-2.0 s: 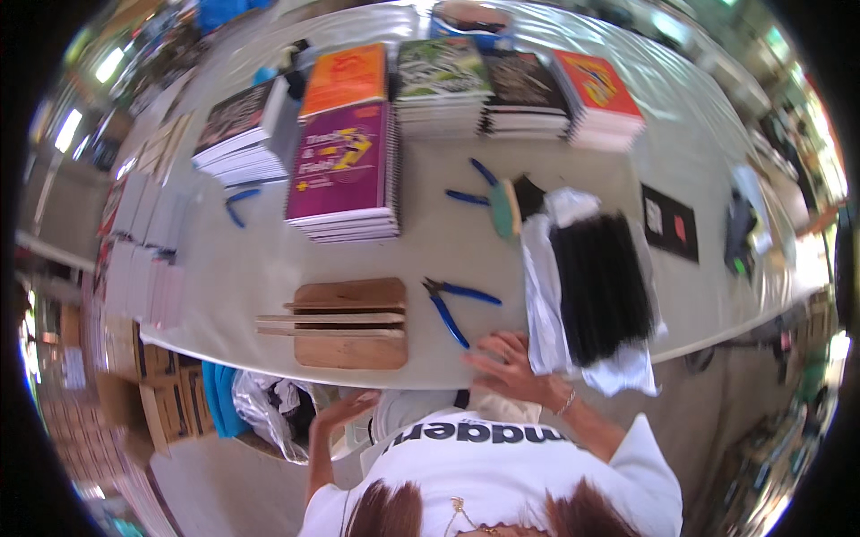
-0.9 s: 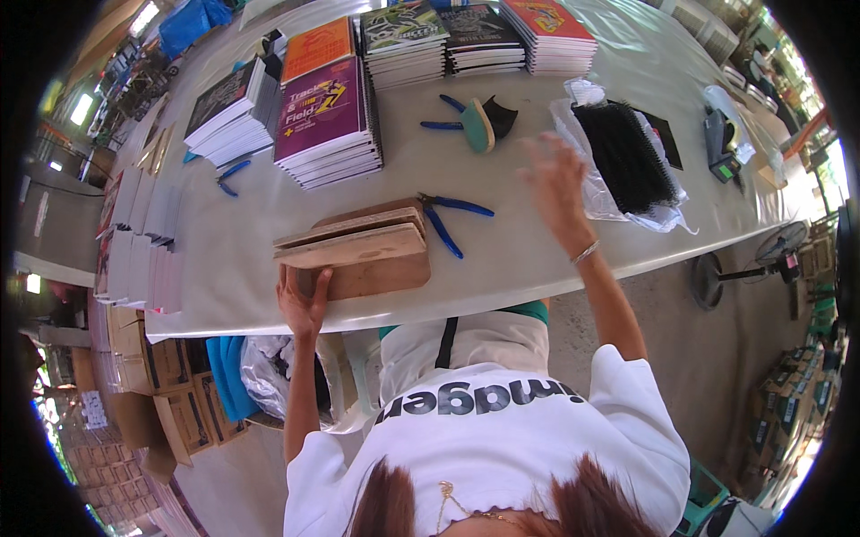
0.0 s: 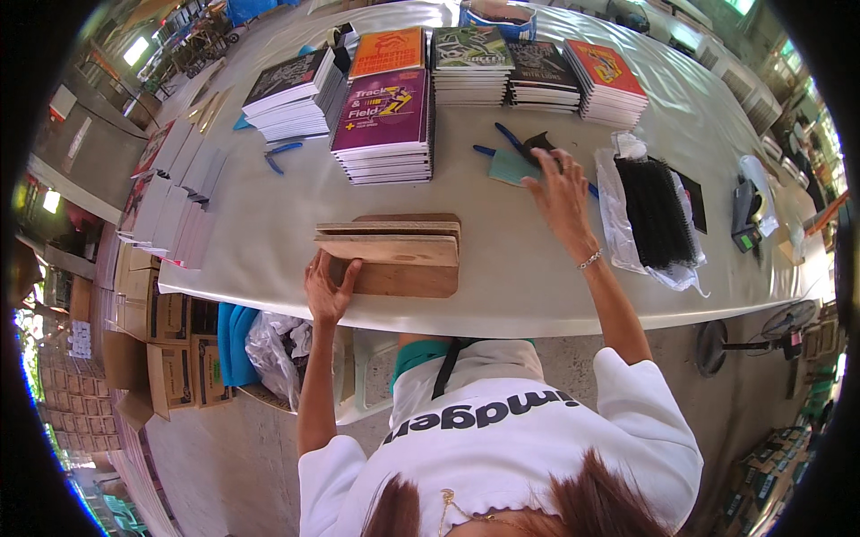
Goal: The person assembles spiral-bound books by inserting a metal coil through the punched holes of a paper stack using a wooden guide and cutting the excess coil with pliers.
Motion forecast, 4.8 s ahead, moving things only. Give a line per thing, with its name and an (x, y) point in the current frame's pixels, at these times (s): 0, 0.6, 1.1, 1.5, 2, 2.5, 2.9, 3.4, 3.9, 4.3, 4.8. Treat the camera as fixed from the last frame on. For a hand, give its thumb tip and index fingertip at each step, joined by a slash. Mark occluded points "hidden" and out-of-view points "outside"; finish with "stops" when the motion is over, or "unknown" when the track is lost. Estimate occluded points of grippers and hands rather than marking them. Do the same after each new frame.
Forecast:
wooden slotted binding guide: (396, 254) (456, 260) (450, 264) stops
blue-handled pliers: (590, 189) (578, 182) (567, 177) stops
blue-handled pliers: (278, 156) (278, 156) (278, 156) (280, 160) (237, 203) (233, 209) stops
stack of black Jiujitsu books: (296, 97) (296, 97) (296, 97) (296, 97) (296, 97) (296, 97) (297, 106) (302, 103) (308, 98) (294, 121) (267, 181)
left hand: (359, 260)/(342, 248) (416, 283)/(391, 231) (343, 200)/(325, 169) (280, 174)/(278, 172) (241, 216)/(240, 216) (288, 159)/(271, 150) (298, 149)/(275, 133) (292, 155)/(286, 146) (301, 151)/(293, 142) (292, 174)/(283, 166) (273, 243)/(254, 233)
right hand: (535, 180)/(548, 149) (555, 189)/(553, 165) (551, 209)/(549, 188) (508, 186)/(505, 170) (494, 187)/(489, 172) (396, 117)/(393, 104) (346, 134)/(334, 130) (328, 134)/(347, 136) (328, 141)/(335, 138) (319, 152)/(345, 148) (297, 228)/(327, 223)

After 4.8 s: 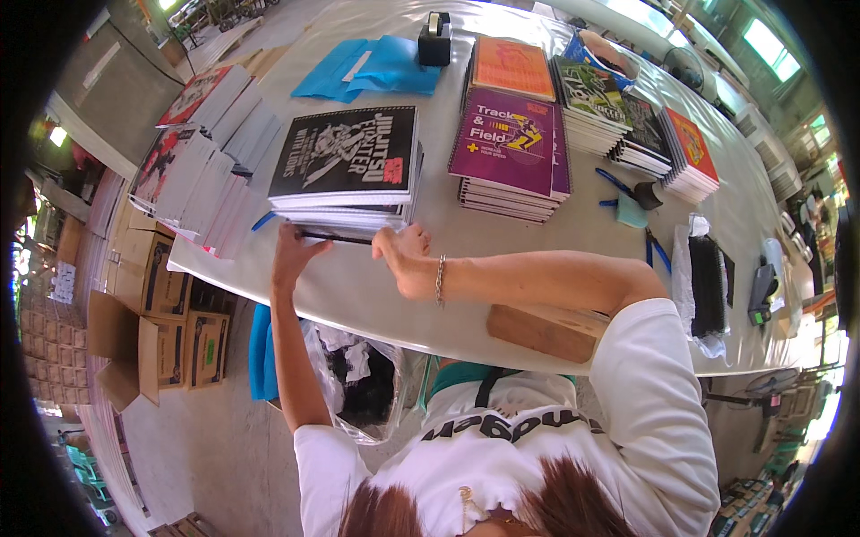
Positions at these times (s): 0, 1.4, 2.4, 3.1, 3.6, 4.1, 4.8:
stack of black Jiujitsu books: (347, 172) (331, 209) (347, 216) stops
stack of purple Track & Field books: (511, 153) (511, 153) (508, 152) (445, 145) (408, 133) (396, 100) (420, 78)
left hand: (333, 242)/(306, 224) (257, 227)/(261, 219) (245, 270)/(251, 260) (444, 197)/(426, 195) (397, 169)/(401, 166) (383, 127)/(363, 141) (500, 191)/(472, 147)
right hand: (377, 237)/(406, 235) (397, 216)/(389, 195) (562, 154)/(538, 160) (487, 155)/(476, 157) (444, 154)/(435, 133) (434, 126)/(435, 131) (448, 170)/(435, 170)

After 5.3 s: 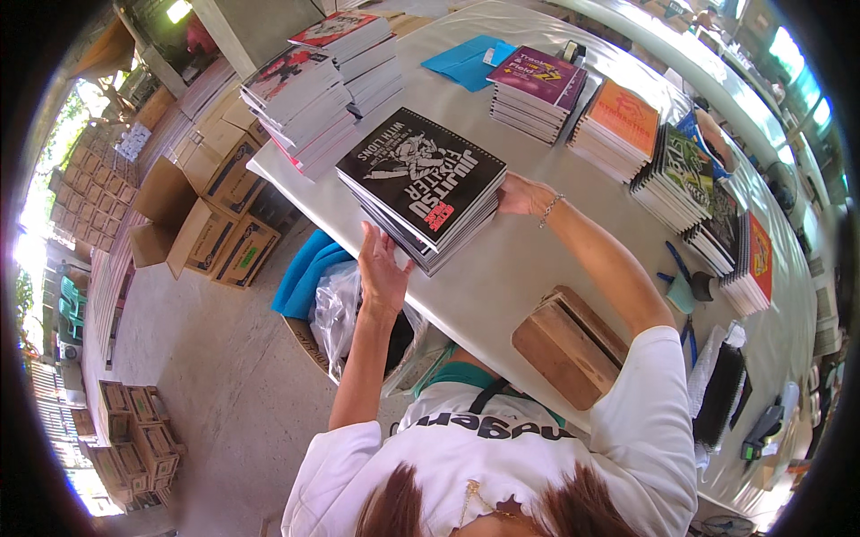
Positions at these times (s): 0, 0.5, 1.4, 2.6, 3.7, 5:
blue-handled pliers: hidden (377, 175) (377, 175) (377, 175) (500, 65) (589, 85)
stack of black Jiujitsu books: (422, 188) (471, 189) (620, 218) (647, 236) stops
tall stack of books with grey, red and black cover: (301, 107) (301, 107) (301, 107) (301, 107) (305, 115) (366, 112)
left hand: (364, 222)/(383, 216) (418, 211)/(442, 204) (552, 215)/(542, 181) (297, 161)/(286, 154) (270, 141)/(270, 133) (332, 171)/(323, 166)
right hand: (471, 172)/(455, 175) (518, 173)/(497, 184) (688, 252)/(670, 247) (609, 379)/(619, 333) (514, 77)/(503, 61) (429, 118)/(431, 118)

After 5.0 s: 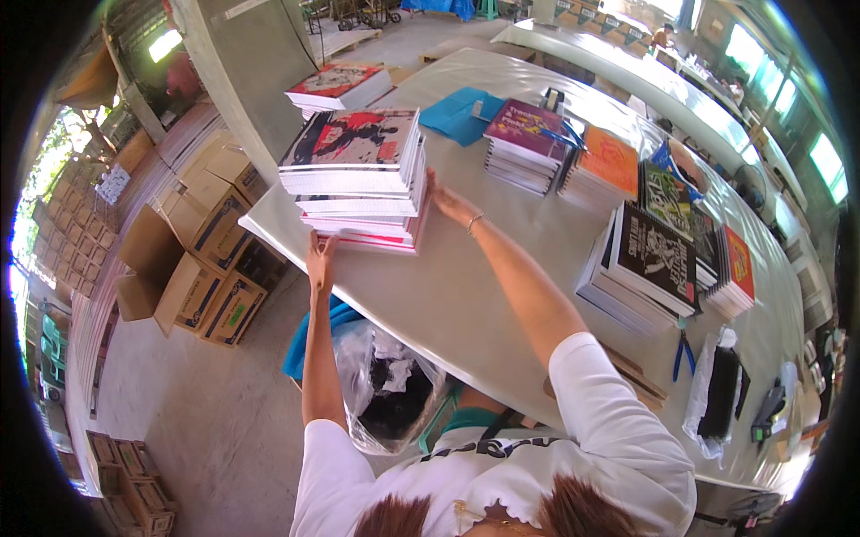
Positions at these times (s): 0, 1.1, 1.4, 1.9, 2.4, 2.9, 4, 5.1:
wooden slotted binding guide: (629, 376) (629, 376) (629, 376) (629, 376) (629, 376) (629, 376) (629, 376) (585, 382)
tall stack of books with grey, red and black cover: (360, 177) (547, 182) stops
tall stack of books with red cover: (339, 89) (339, 89) (339, 89) (339, 89) (327, 133) (357, 126) (417, 137) (437, 139)
left hand: (333, 237)/(320, 232) (517, 245)/(479, 211) (460, 222)/(450, 202) (324, 183)/(302, 170) (304, 181)/(292, 169) (339, 190)/(332, 183) (372, 179)/(381, 176) (337, 169)/(344, 164)
right hand: (422, 182)/(420, 181) (607, 201)/(617, 205) (474, 270)/(488, 267) (388, 203)/(403, 175) (374, 176)/(395, 154) (410, 144)/(417, 126) (473, 181)/(461, 182) (618, 400)/(634, 366)

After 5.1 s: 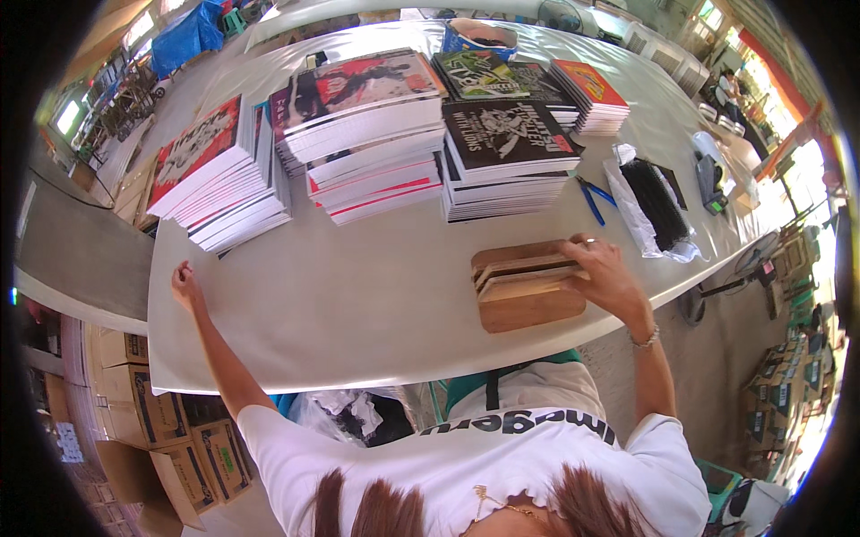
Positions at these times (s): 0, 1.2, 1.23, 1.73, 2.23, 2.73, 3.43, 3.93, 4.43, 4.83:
wooden slotted binding guide: (528, 283) (483, 290) (482, 290) (491, 295) (479, 295) (477, 302) (495, 308) (497, 311) (505, 323) (505, 323)
single black Jiujitsu book: (508, 132) (497, 131) (497, 130) (579, 180) (466, 267) (454, 277) (474, 281) (477, 282) (493, 288) (484, 286)
left hand: (182, 267)/(184, 257) (438, 301)/(393, 272) (440, 300)/(394, 270) (460, 296)/(408, 264) (448, 301)/(408, 259) (429, 303)/(396, 264) (423, 298)/(382, 264) (426, 293)/(388, 265) (448, 297)/(432, 279) (560, 287)/(540, 262)
right hand: (572, 285)/(565, 245) (528, 124)/(530, 130) (529, 123)/(530, 126) (613, 195)/(615, 167) (542, 272)/(531, 242) (633, 177)/(637, 165) (629, 181)/(634, 169) (633, 181)/(634, 169) (651, 164)/(647, 151) (584, 262)/(574, 246)

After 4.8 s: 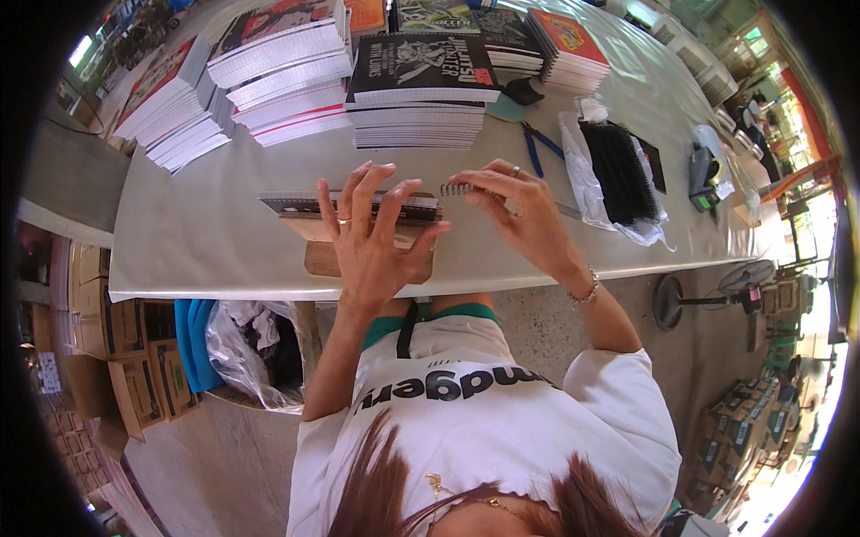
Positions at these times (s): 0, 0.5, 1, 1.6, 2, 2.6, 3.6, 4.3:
teal rubber pad: (507, 109) (507, 109) (507, 109) (507, 109) (502, 105) (533, 117) (456, 199) (432, 168)
single black spiral coil: (508, 197) (490, 201) (488, 205) (481, 229) (495, 223) (489, 224) (490, 245) (477, 221)
left hand: (440, 222)/(413, 189) (435, 209)/(414, 197) (435, 211)/(424, 199) (420, 218)/(424, 199) (426, 217)/(428, 196) (432, 220)/(426, 201) (419, 222)/(384, 201) (417, 219)/(385, 190)
right hand: (472, 197)/(461, 177) (461, 212)/(449, 187) (456, 217)/(448, 197) (456, 188)/(461, 186) (493, 107)/(501, 82) (517, 123)/(534, 104) (501, 193)/(452, 172) (429, 201)/(416, 168)

